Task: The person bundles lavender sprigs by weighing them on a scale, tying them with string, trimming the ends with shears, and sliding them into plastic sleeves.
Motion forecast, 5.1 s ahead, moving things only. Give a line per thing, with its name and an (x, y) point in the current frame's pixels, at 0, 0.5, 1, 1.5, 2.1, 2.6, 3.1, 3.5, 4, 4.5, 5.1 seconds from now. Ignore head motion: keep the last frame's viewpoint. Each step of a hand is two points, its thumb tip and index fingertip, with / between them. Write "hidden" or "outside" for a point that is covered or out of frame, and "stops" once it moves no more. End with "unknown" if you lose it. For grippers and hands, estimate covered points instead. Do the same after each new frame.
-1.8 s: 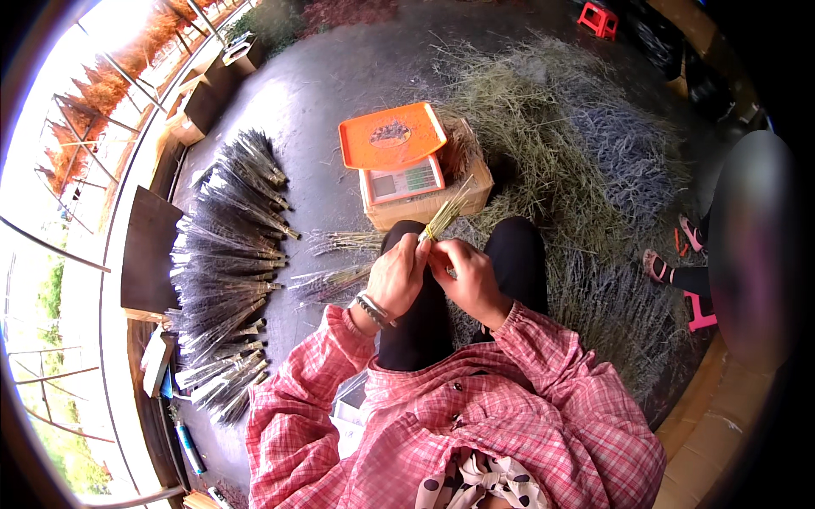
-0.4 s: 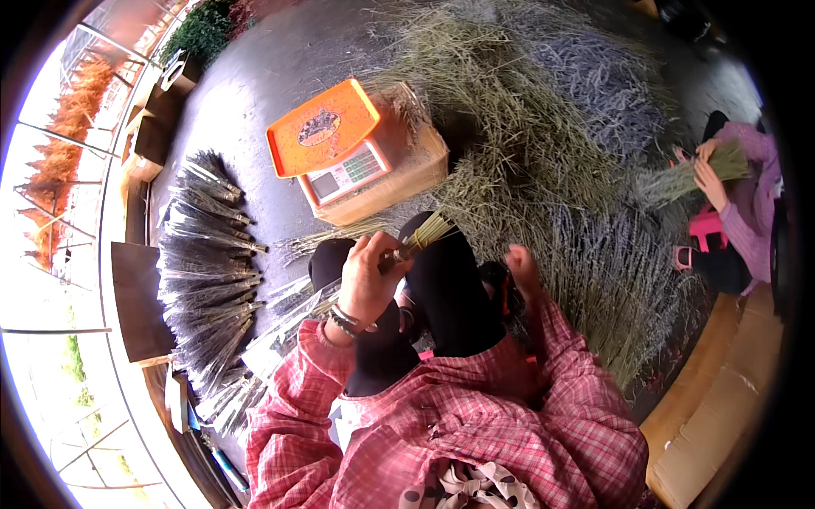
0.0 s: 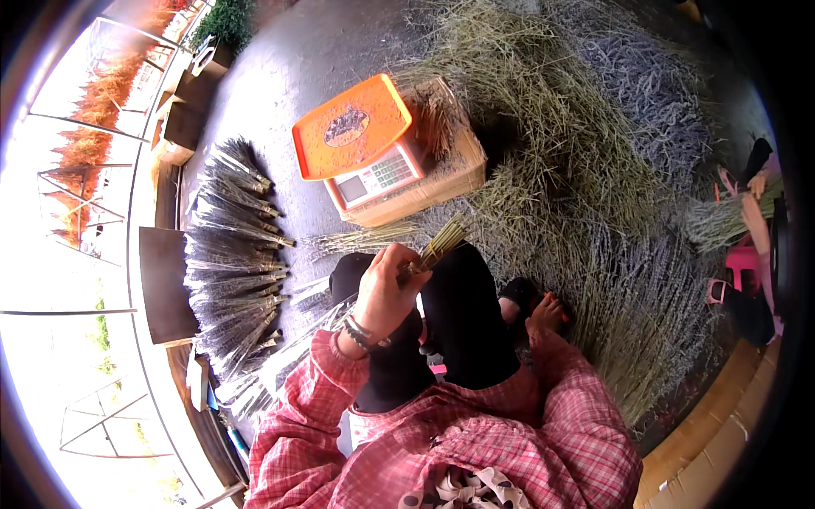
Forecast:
lavender bundle in clear plastic sleeve: (318, 331) (312, 342) (288, 380) (260, 402) (253, 392) (249, 338) (266, 317) (189, 386) (312, 156) (395, 197) (357, 223)
orange-handled shears: (560, 312) (532, 285) (513, 287) (513, 281) (512, 257) (518, 251) (542, 253) (540, 254) (553, 291) hidden hidden
left hand: (425, 275)/(414, 260) (440, 261)/(432, 245) (454, 270)/(446, 253) (466, 250)/(460, 265) (481, 225)/(466, 241) (503, 219)/(502, 220) (530, 219)/(516, 227) (516, 212)/(504, 210) (191, 216)/(193, 201) (262, 257)/(270, 252) (342, 286)/(313, 264)
right hand: (532, 315)/(552, 293) (521, 297)/(522, 260) (497, 302)/(489, 254) (504, 293)/(496, 264) (497, 263)/(495, 247) (512, 249)/(509, 241) (526, 245)/(531, 253) (527, 255)/(529, 261) (541, 284)/(559, 284) (474, 263)/(485, 228) (375, 252)/(372, 222)

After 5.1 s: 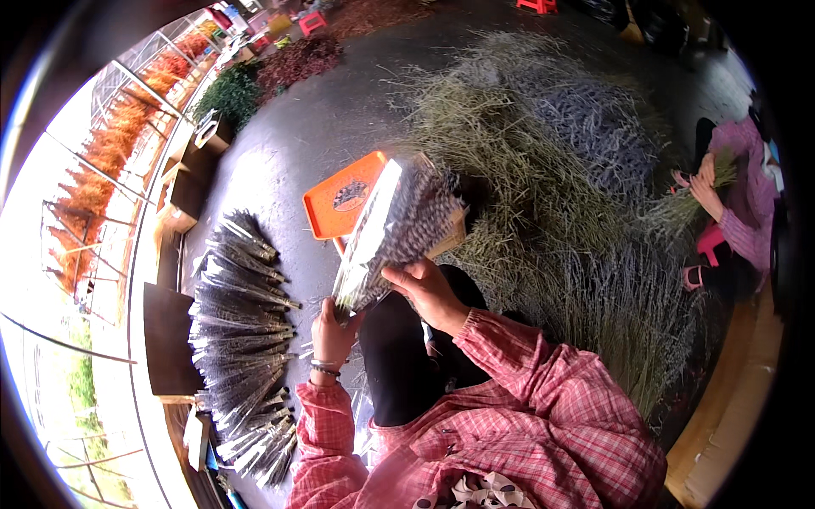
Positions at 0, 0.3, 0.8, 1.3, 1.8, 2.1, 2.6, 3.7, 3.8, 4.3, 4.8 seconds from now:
lavender bundle in clear plastic sleeve: (388, 232) (262, 257) (227, 319) (216, 339) (212, 317) (279, 238) (266, 261) (257, 262) (258, 263) (265, 255) (253, 313)
lavender bundle in clear plastic sleeve: (332, 344) (332, 344) (332, 344) (332, 344) (332, 344) (332, 344) (332, 344) (332, 344) (332, 344) (339, 347) (289, 326)
left hand: (362, 313)/(337, 297) (307, 266)/(321, 269) (399, 298)/(398, 307) (424, 305)/(420, 323) (409, 294)/(411, 294) (413, 300)/(414, 295) (287, 396)/(308, 384) (363, 313)/(372, 313) (381, 313)/(392, 317) (388, 326)/(394, 326) (376, 318)/(379, 307)
right hand: (392, 271)/(386, 254) (376, 328)/(365, 335) (423, 345)/(428, 338) (446, 353)/(451, 343) (434, 336)/(439, 328) (403, 249)/(419, 247) (439, 254)/(440, 254) (397, 235)/(398, 241) (397, 238)/(398, 242) (406, 247)/(405, 244) (397, 312)/(393, 315)

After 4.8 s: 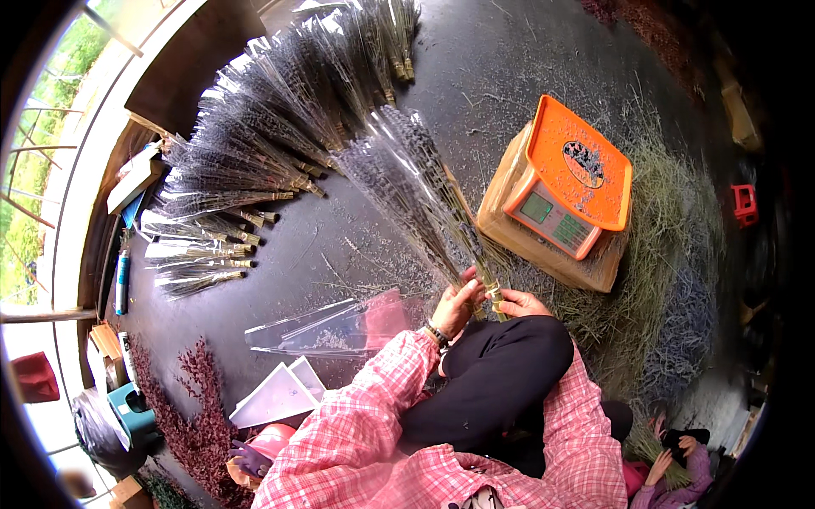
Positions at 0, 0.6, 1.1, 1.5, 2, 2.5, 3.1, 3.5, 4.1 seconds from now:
lavender bundle in clear plastic sleeve: (442, 197) (435, 203) (464, 214) (483, 218) (489, 216) (550, 197) (641, 306) (635, 328) (618, 313)
lavender bundle in clear plastic sleeve: (397, 206) (399, 211) (429, 213) (439, 210) (412, 205) (448, 161) (572, 272) (574, 302) (571, 304)
orange-handled shears: hidden hidden hidden hidden hidden (497, 406) (559, 380) (586, 356) (589, 356)
left hand: (471, 282)/(479, 269) (483, 285)/(497, 273) (488, 270)/(500, 262) (494, 264)/(501, 264) (470, 221)/(486, 226) (543, 218)/(555, 224) (600, 275)/(605, 278) (597, 291)/(601, 291) (591, 294)/(595, 292)
right hand: (500, 306)/(489, 298) (504, 299)/(490, 297) (507, 288)/(495, 290) (512, 285)/(500, 287) (581, 356)/(582, 352) (478, 404)/(504, 403) (560, 378)/(579, 369) (581, 353)/(611, 341) (585, 352)/(617, 338)

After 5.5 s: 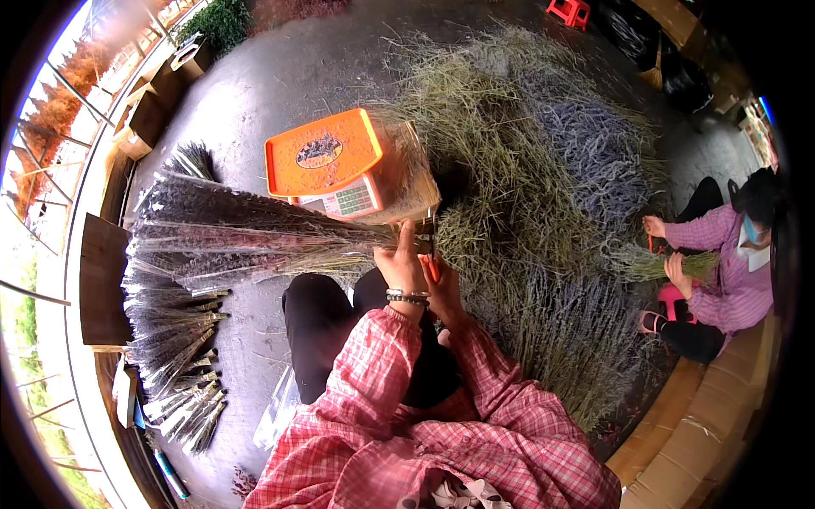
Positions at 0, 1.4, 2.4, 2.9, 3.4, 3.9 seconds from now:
lavender bundle in clear plastic sleeve: (274, 223) (313, 135) (309, 162) (306, 160) (254, 262) (183, 304)
lavender bundle in clear plastic sleeve: (274, 258) (290, 143) (242, 310) (263, 307) stops
left hand: (408, 224)/(402, 221) (360, 199)/(360, 204) (308, 299)/(308, 307) (338, 316)/(343, 318) (316, 294)/(319, 291) (226, 300)/(230, 302)
right hand: (419, 260)/(422, 260) (477, 335)/(491, 330) (386, 212)/(389, 213) (363, 208)/(363, 210) (335, 282)/(334, 276) (374, 299)/(366, 290)

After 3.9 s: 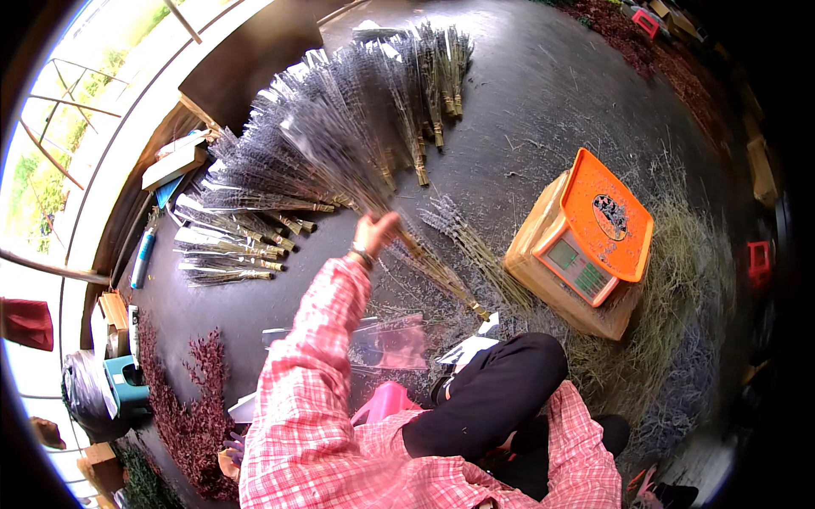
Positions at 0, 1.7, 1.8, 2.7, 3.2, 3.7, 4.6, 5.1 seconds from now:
bunch of loose lavender sprigs: hidden hidden hidden (654, 502) (646, 376) (638, 395) (654, 371) (644, 383)
left hand: (395, 214)/(389, 214) (535, 271)/(534, 261) (538, 273)/(536, 263) (609, 398)/(626, 393) (638, 446)/(636, 442) (621, 448)/(618, 449) (619, 416)/(622, 399) (619, 441)/(619, 440)

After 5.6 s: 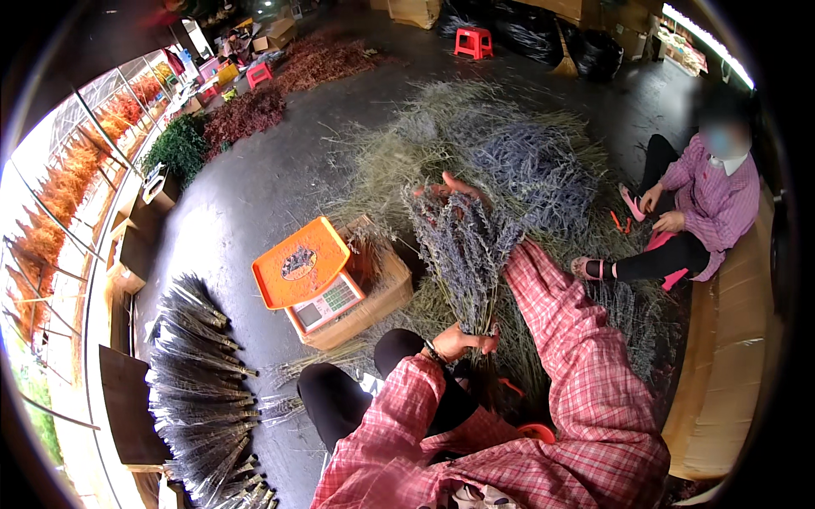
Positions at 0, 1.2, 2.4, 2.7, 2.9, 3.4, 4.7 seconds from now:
orange-handled shears: (508, 386) (495, 394) (464, 330) (453, 307) (438, 303) (430, 296) (453, 310)
bunch of loose lavender sprigs: (469, 274) (333, 313) (389, 331) (387, 324) (386, 324) (393, 318) (379, 322)
left hand: (494, 343)/(495, 338) (330, 296)/(335, 299) (388, 317)/(388, 319) (387, 309)/(388, 309) (378, 311)/(380, 311) (374, 316)/(376, 316) (357, 316)/(364, 320)
right hand: (442, 189)/(423, 190) (495, 390)/(512, 372) (505, 336)/(502, 336) (492, 320)/(486, 323) (459, 303)/(461, 309) (438, 295)/(448, 304) (440, 313)/(448, 320)

